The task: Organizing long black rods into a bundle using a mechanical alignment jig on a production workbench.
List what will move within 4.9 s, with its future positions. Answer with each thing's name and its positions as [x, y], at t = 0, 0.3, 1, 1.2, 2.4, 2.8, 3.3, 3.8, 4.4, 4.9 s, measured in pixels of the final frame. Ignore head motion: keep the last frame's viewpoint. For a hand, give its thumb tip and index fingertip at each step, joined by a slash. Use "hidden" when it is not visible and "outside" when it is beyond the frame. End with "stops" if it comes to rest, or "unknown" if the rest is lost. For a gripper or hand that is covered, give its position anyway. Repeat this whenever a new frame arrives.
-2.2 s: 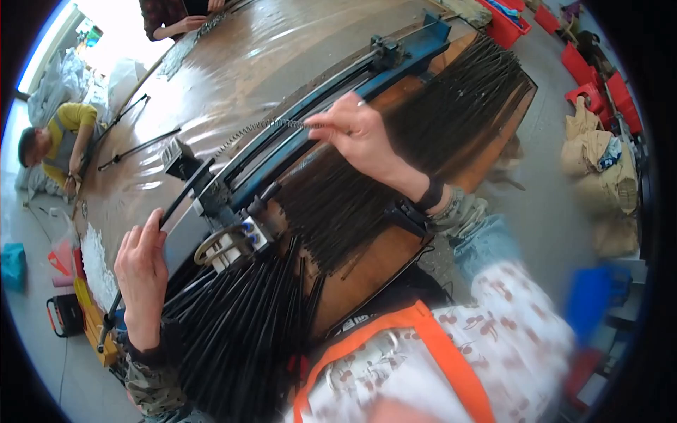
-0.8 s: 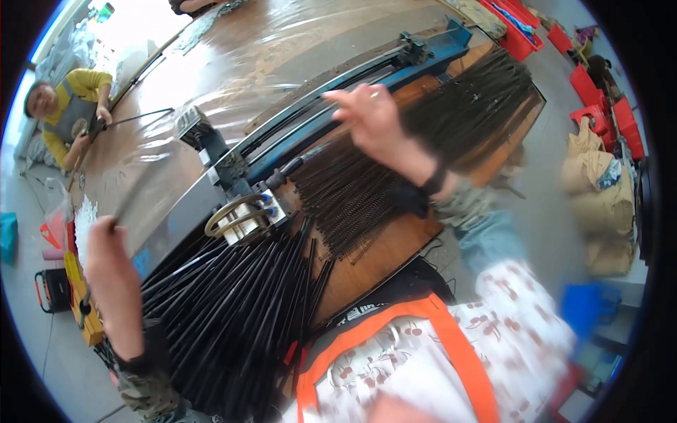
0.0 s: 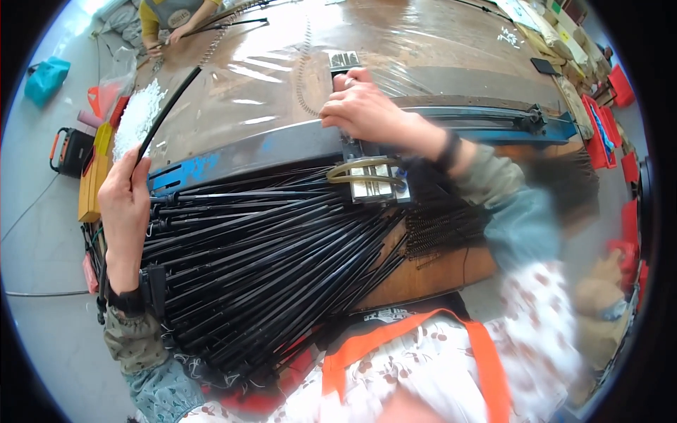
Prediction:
black umbrella shaft rod: [132, 164] [172, 165] [236, 141] [238, 140] hidden hidden hidden [246, 75] stops
black umbrella shaft rod: hidden hidden hidden hidden hidden [322, 324] [314, 351] [354, 277] [363, 231] [389, 196]
long thin coil spring: [305, 48] [404, 104] [431, 116] [424, 118] hidden hidden hidden hidden hidden hidden
long thin coil spring: hidden hidden hidden hidden hidden hidden hidden [493, 244] [504, 220] [518, 204]
left hand: [143, 160]/[140, 147] [210, 150]/[219, 137] [321, 124]/[316, 124] [320, 125]/[314, 123] [254, 105]/[257, 102] [364, 289]/[358, 288] [374, 303]/[375, 291] [373, 281]/[379, 267] [396, 237]/[400, 225] [420, 203]/[427, 193]
right hand: [327, 126]/[329, 120] [491, 105]/[485, 102] [512, 114]/[511, 107] [505, 124]/[501, 112] [436, 274]/[435, 271] [423, 232]/[419, 229] [435, 222]/[432, 227] [448, 260]/[438, 251] [459, 228]/[454, 211] [457, 207]/[476, 163]

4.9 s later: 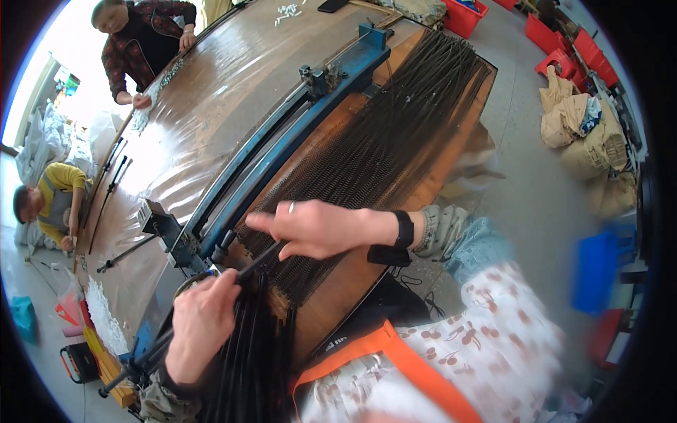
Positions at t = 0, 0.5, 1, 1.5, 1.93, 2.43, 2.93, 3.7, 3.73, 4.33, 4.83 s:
black umbrella shaft rod: [196, 314] [180, 237] [151, 237] [157, 270] [94, 313] [108, 367] [119, 369] [145, 317] [146, 318] [149, 299] [153, 294]
long thin coil spring: [344, 190] [352, 127] [311, 133] [275, 180] [141, 183] [97, 191] [175, 234] [229, 179] [230, 178] [203, 208] hidden
left hand: [233, 290]/[233, 278] [207, 225]/[206, 211] [181, 219]/[183, 201] [180, 257]/[183, 236] [101, 311]/[95, 302] [110, 353]/[104, 348] [128, 341]/[122, 336] [174, 258]/[174, 265] [175, 258]/[175, 264] [171, 259]/[171, 263] [168, 262]/[166, 266]
right hand: [282, 253]/[250, 218] [319, 146]/[307, 114] [320, 143]/[316, 144] [251, 202]/[237, 185] [245, 169]/[233, 162] [167, 249]/[167, 244] [229, 173]/[228, 176] [300, 95]/[300, 94] [302, 95]/[302, 93] [265, 206]/[252, 200] [257, 227]/[250, 220]

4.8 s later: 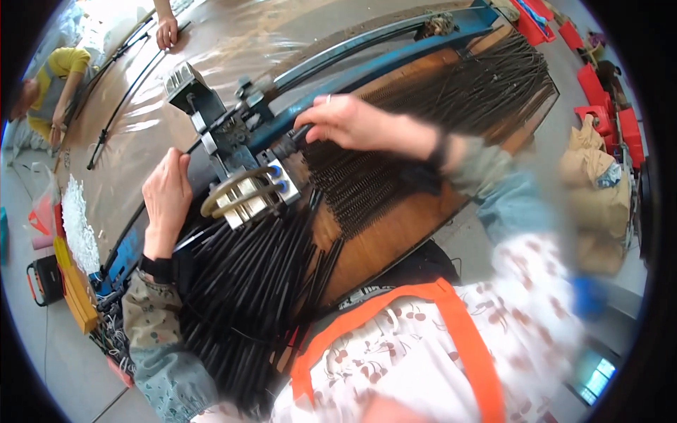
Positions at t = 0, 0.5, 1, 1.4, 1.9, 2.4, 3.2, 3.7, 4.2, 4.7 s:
black umbrella shaft rod: [153, 196] [132, 157] [132, 157] [132, 157] [132, 157] [132, 157] [132, 157] hidden hidden hidden
black umbrella shaft rod: hidden hidden [277, 312] [275, 324] [247, 284] [187, 112] [170, 118] [91, 205] [71, 297] [88, 297]
long thin coil spring: hidden hidden hidden [373, 141] [422, 123] [396, 68] [378, 69] [267, 36] [150, 7] [169, 108]
left hand: [183, 155]/[179, 160] [158, 212]/[154, 211] [287, 270]/[278, 272] [285, 295]/[276, 280] [265, 265]/[264, 245] [203, 131]/[224, 104] [205, 126]/[226, 89] [103, 194]/[98, 173] [77, 277]/[67, 268] [94, 268]/[86, 258]
right hand: [323, 134]/[319, 123] [436, 132]/[430, 129] [344, 209]/[341, 203] [328, 180]/[320, 177] [359, 163]/[350, 155] [394, 97]/[393, 66] [373, 96]/[369, 55] [347, 73]/[339, 46] [194, 132]/[192, 127] [240, 86]/[242, 82]

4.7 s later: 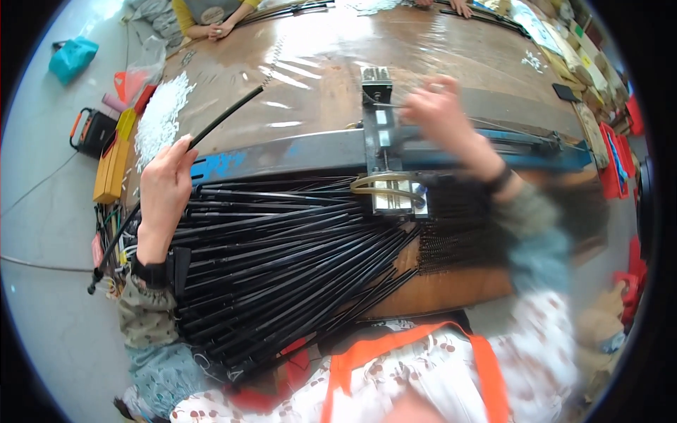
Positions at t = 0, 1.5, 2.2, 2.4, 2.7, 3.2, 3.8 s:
black umbrella shaft rod: [169, 167] [259, 146] [241, 118] [233, 95] [272, 42] stops
black umbrella shaft rod: hidden hidden hidden hidden hidden [292, 248] [374, 200]
long thin coil spring: [365, 90] [410, 130] hidden hidden hidden hidden hidden
long thin coil spring: hidden hidden hidden hidden hidden [482, 216] [518, 209]
left hand: [193, 151]/[190, 137] [339, 133]/[327, 136] [296, 119]/[298, 110] [281, 119]/[287, 104] [324, 228]/[318, 222] [334, 248]/[348, 237] [403, 203]/[422, 192]
right hand: [408, 113]/[413, 112] [466, 185]/[467, 174] [521, 190]/[520, 188] [516, 195]/[515, 189] [436, 207]/[436, 202] [436, 222]/[428, 214] [472, 212]/[486, 185]

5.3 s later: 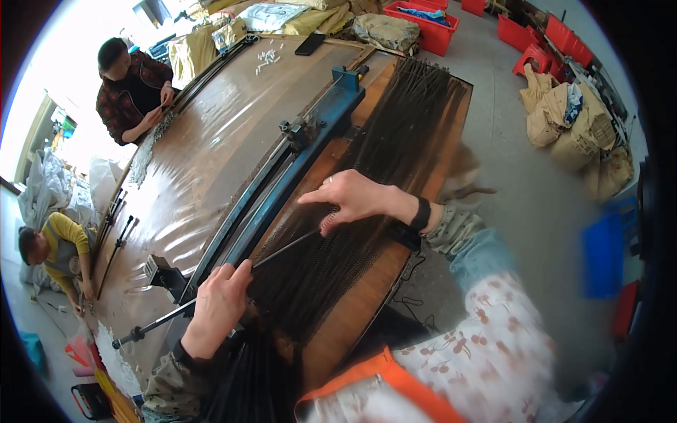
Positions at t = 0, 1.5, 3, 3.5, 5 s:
black umbrella shaft rod: [217, 286] [268, 295] [164, 382] [154, 376] [137, 398]
long thin coil spring: [365, 201] [396, 208] [243, 263] [238, 261] [149, 315]
left hand: [246, 282]/[246, 270] [278, 301]/[281, 285] [196, 352]/[194, 325] [191, 342]/[186, 317] [138, 395]/[128, 385]
right hand: [320, 220]/[306, 200] [398, 84]/[399, 74] [255, 257]/[264, 260] [262, 256]/[251, 247] [179, 306]/[180, 301]

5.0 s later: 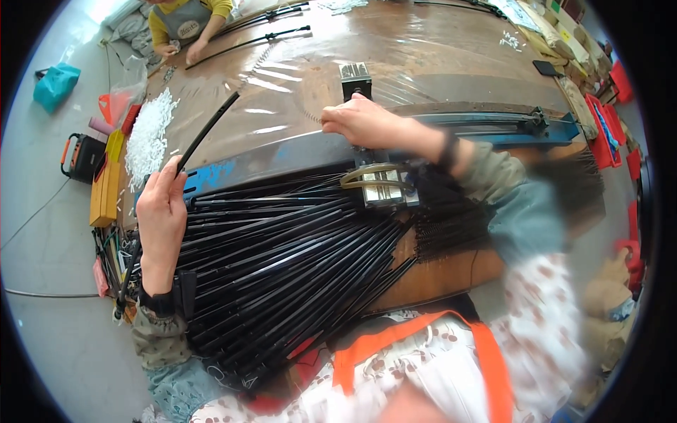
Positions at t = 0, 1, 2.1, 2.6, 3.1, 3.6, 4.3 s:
black umbrella shaft rod: [169, 180] [252, 149] [264, 124] [234, 123] hidden hidden hidden
long thin coil spring: [301, 106] [436, 124] [420, 114] hidden hidden hidden hidden
left hand: [180, 176]/[179, 155] [331, 136]/[319, 139] [307, 123]/[299, 122] [333, 152]/[333, 70] [371, 259]/[383, 225] [365, 301]/[362, 299] [374, 308]/[376, 291]
right hand: [331, 128]/[336, 125] [509, 124]/[504, 114] [447, 193]/[448, 183] [449, 203]/[442, 200] [442, 210]/[437, 206] [440, 219]/[437, 218] [439, 224]/[433, 221]

